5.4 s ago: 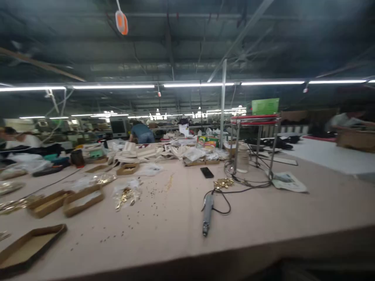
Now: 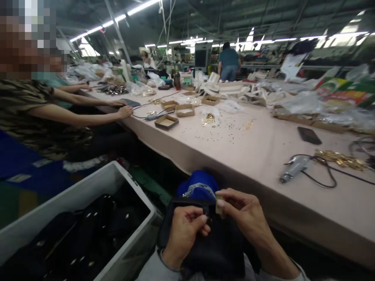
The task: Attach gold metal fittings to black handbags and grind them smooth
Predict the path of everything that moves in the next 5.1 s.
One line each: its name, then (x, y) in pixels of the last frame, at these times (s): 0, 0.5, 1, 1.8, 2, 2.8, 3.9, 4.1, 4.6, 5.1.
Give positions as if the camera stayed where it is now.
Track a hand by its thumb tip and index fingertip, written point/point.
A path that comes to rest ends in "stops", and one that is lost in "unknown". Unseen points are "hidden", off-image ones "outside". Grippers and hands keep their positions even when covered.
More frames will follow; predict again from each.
black handbag: (208, 248) (194, 247) (192, 247) (197, 249) (197, 248) (200, 244) stops
gold metal clasp: (219, 206) (201, 218) (199, 219) (202, 231) (203, 231) (205, 228) (204, 232) (204, 231) (205, 228) (206, 227)
left hand: (211, 215)/(210, 216) (203, 223)/(208, 219) (202, 222)/(203, 223) (204, 217)/(202, 230) (206, 218)/(203, 229) (209, 215)/(205, 224) (210, 221)/(200, 219) (211, 217)/(199, 213) (210, 216)/(203, 221) (210, 215)/(202, 220)
right hand: (220, 203)/(217, 197) (199, 211)/(200, 212) (199, 214)/(200, 214) (203, 227)/(206, 241) (203, 228)/(206, 243) (207, 226)/(208, 242) (206, 233)/(206, 247) (205, 226)/(207, 242) (207, 227)/(208, 243) (213, 238)/(204, 230)

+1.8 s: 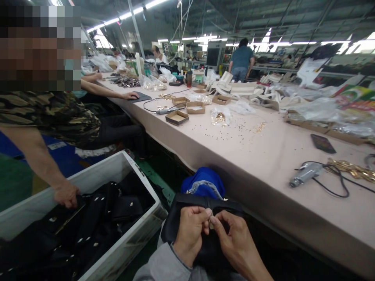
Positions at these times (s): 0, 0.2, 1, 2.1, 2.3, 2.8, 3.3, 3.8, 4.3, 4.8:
black handbag: (205, 236) (206, 235) (208, 232) (206, 230) (206, 232) (208, 231) (209, 231) (218, 227) (215, 226) (212, 224)
gold metal clasp: (211, 220) (212, 221) (213, 219) (211, 223) (212, 221) (213, 219) (214, 218) (217, 189) (215, 188) (211, 187)
left hand: (214, 208)/(211, 220) (215, 209)/(212, 219) (217, 207)/(212, 215) (218, 213)/(207, 210) (219, 209)/(207, 205) (219, 208)/(211, 212) (219, 207)/(211, 211) (217, 192)/(219, 188) (214, 189)/(217, 191) (209, 188)/(211, 190)
right hand: (212, 217)/(213, 230) (212, 217)/(213, 232) (214, 217)/(214, 232) (214, 224)/(212, 236) (213, 217)/(213, 232) (214, 218)/(215, 233) (221, 228)/(213, 219) (221, 186)/(220, 192) (217, 185)/(215, 190) (214, 184)/(212, 188)

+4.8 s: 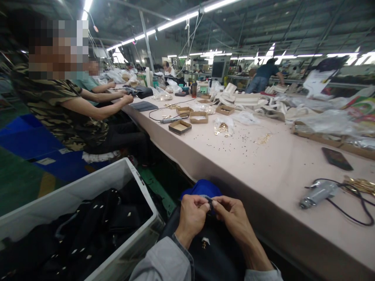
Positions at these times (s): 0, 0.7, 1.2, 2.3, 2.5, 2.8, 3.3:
left hand: (208, 204)/(210, 206) (206, 214)/(208, 206) (205, 216)/(207, 207) (207, 209)/(209, 212) (208, 207)/(210, 211) (208, 207)/(210, 211) (208, 213)/(211, 210)
right hand: (213, 200)/(211, 205) (212, 210)/(211, 207) (210, 215)/(211, 212) (213, 204)/(210, 209) (212, 206)/(210, 208) stops

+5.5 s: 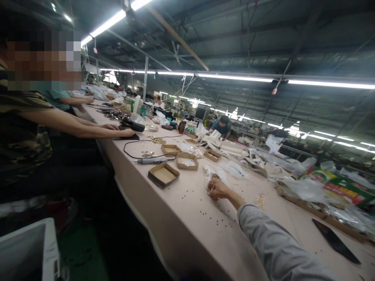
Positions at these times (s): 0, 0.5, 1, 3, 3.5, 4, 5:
small gold metal plate: hidden (216, 191) (236, 254) (241, 274) hidden hidden outside
right hand: (207, 191)/(210, 190) (213, 190)/(219, 196) (246, 264)/(243, 267) (247, 280)/outside unknown

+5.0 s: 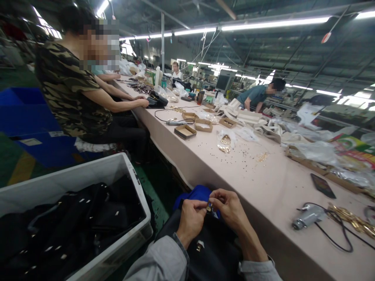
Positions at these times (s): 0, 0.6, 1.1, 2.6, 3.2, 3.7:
small gold metal plate: (210, 206) (207, 210) (214, 211) (210, 212) (210, 213) (216, 202)
left hand: (206, 209)/(213, 203) (210, 210)/(212, 215) (213, 213)/(218, 211) (209, 216)/(214, 210) (208, 216)/(213, 212) (218, 206)/(221, 206)
right hand: (211, 200)/(210, 201) (210, 203)/(209, 203) (218, 208)/(214, 206) (214, 210)/(211, 210) (214, 212)/(213, 215) (220, 199)/(217, 197)

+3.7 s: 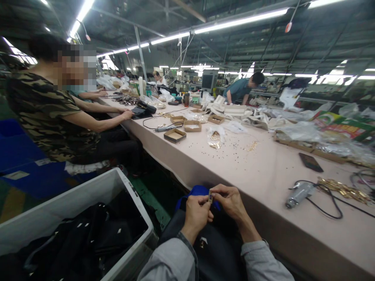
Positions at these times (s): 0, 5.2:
gray corded rotary tool: (300, 194) (281, 158)
right hand: (213, 194)/(211, 193) (281, 155)/(281, 158)

